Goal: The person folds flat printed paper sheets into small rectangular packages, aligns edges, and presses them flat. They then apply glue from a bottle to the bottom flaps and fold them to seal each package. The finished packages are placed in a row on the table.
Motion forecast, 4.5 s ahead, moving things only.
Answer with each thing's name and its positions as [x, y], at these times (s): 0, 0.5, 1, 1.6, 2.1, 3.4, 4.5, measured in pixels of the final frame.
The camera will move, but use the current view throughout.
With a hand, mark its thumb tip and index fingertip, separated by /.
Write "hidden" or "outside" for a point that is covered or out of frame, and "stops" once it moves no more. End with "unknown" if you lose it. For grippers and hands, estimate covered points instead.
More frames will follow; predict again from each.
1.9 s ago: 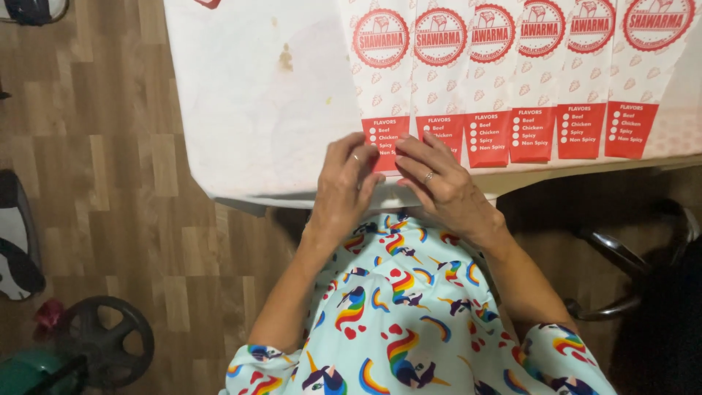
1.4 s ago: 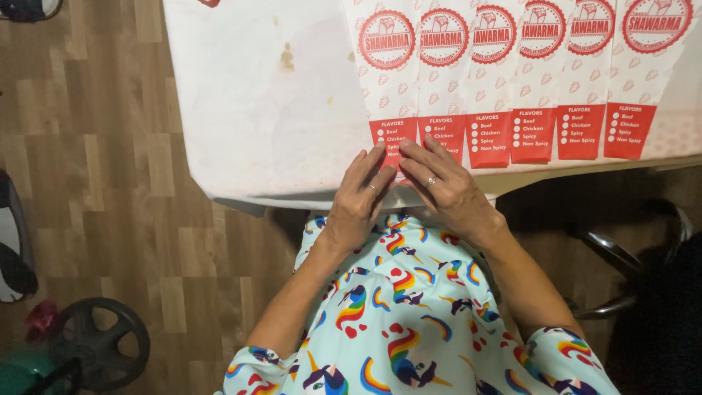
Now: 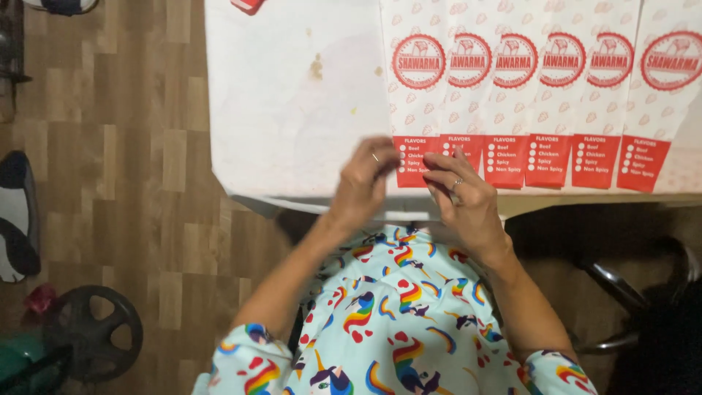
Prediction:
red and white shawarma paper bag: hidden hidden hidden [369, 77] [360, 84] [373, 95] [376, 94]
right hand: [426, 182]/[424, 177] [428, 190]/[422, 182] [428, 188]/[422, 181] [425, 187]/[420, 179] [426, 187]/[420, 179] [381, 195]/[382, 187] [385, 185]/[384, 183]

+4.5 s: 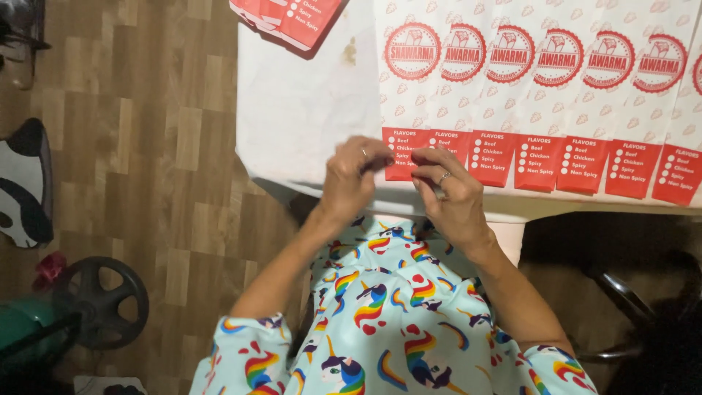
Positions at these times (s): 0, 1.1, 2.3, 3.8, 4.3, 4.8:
left hand: [379, 158]/[387, 151] [370, 149]/[379, 118] [353, 181]/[353, 175] [310, 9]/outside unknown
right hand: [413, 175]/[413, 172] [413, 179]/[402, 164] [368, 183]/[366, 176] [374, 168]/[373, 163] stops

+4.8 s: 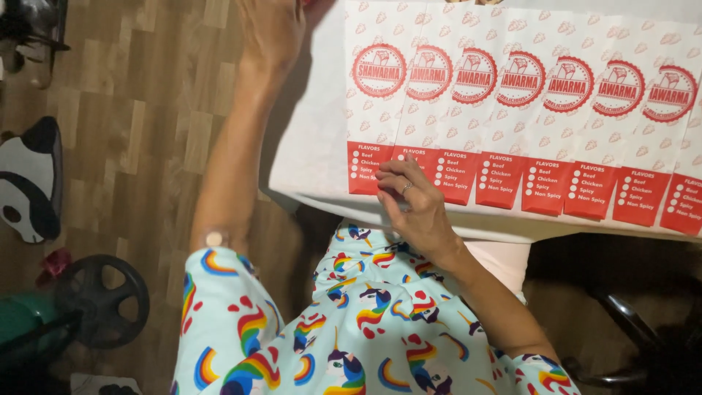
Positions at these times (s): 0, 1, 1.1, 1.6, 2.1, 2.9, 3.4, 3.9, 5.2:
right hand: [378, 191]/[379, 185] [371, 191]/[363, 178] [358, 191]/[349, 178] [330, 192]/[332, 187] [327, 184]/[334, 184] [335, 181]/[333, 177] [338, 185]/[336, 180] [333, 184]/[326, 177] [275, 184]/[275, 170]

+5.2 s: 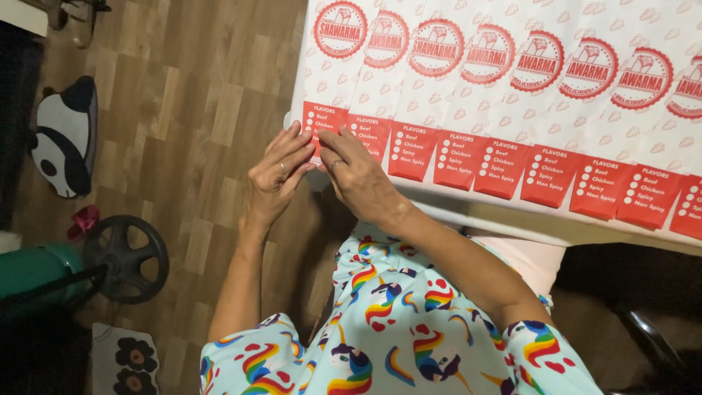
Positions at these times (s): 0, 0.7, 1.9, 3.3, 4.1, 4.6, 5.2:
red and white shawarma paper bag: [335, 58] [334, 62] [369, 70] [381, 72] stops
left hand: [316, 164]/[316, 147] [318, 154]/[314, 148] [381, 156]/[401, 156] outside outside outside outside
right hand: [316, 162]/[318, 148] [323, 158]/[330, 157] outside outside outside outside outside

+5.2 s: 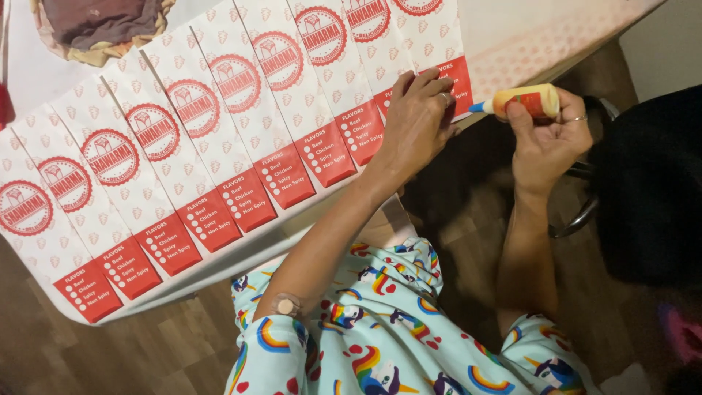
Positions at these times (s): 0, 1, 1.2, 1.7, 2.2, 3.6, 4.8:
yellow glue bottle with blue tip: [522, 103] [508, 108] [513, 105] [511, 106] [491, 117] [447, 130] [385, 156]
left hand: [457, 132]/[445, 108] [446, 101]/[451, 102] [439, 100]/[446, 107] [432, 114]/[444, 103] [407, 130]/[407, 129] [404, 124]/[408, 126] [375, 173]/[368, 153]
right hand: [512, 101]/[538, 95] [500, 106]/[525, 101] [505, 104]/[530, 100] [507, 103]/[530, 100] [493, 114]/[517, 108] [447, 126]/[471, 112] [390, 155]/[409, 134]

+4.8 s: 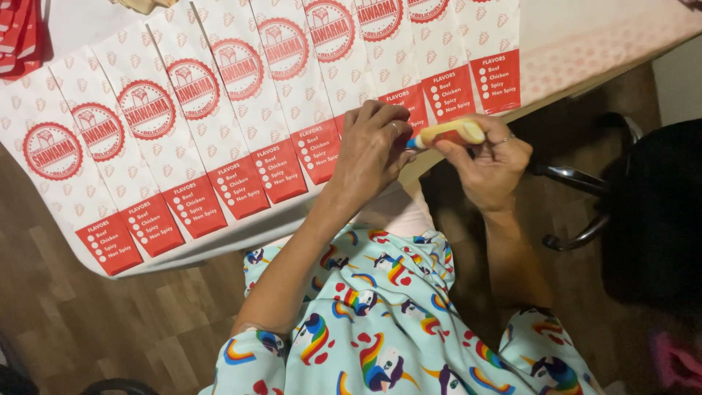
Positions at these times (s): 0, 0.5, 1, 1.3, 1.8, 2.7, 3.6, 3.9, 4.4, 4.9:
yellow glue bottle with blue tip: [449, 135] [459, 131] [494, 124] [450, 131] [399, 148] [440, 135] [348, 164] [377, 155] [366, 157] [321, 172]
left hand: [413, 157]/[409, 136] [405, 136]/[410, 136] [396, 130]/[400, 124] [374, 156]/[371, 151] [374, 172]/[370, 150] [362, 150]/[364, 153] [329, 188]/[323, 169] [328, 175]/[324, 169] [317, 167]/[323, 169] [289, 197]/[282, 187]
right hand: [435, 140]/[459, 120] [443, 136]/[468, 119] [488, 123]/[511, 115] [437, 136]/[463, 120] [391, 156]/[410, 134] [422, 140]/[445, 122] [346, 172]/[357, 147] [359, 162]/[378, 139] [358, 164]/[375, 142] [306, 181]/[322, 158]

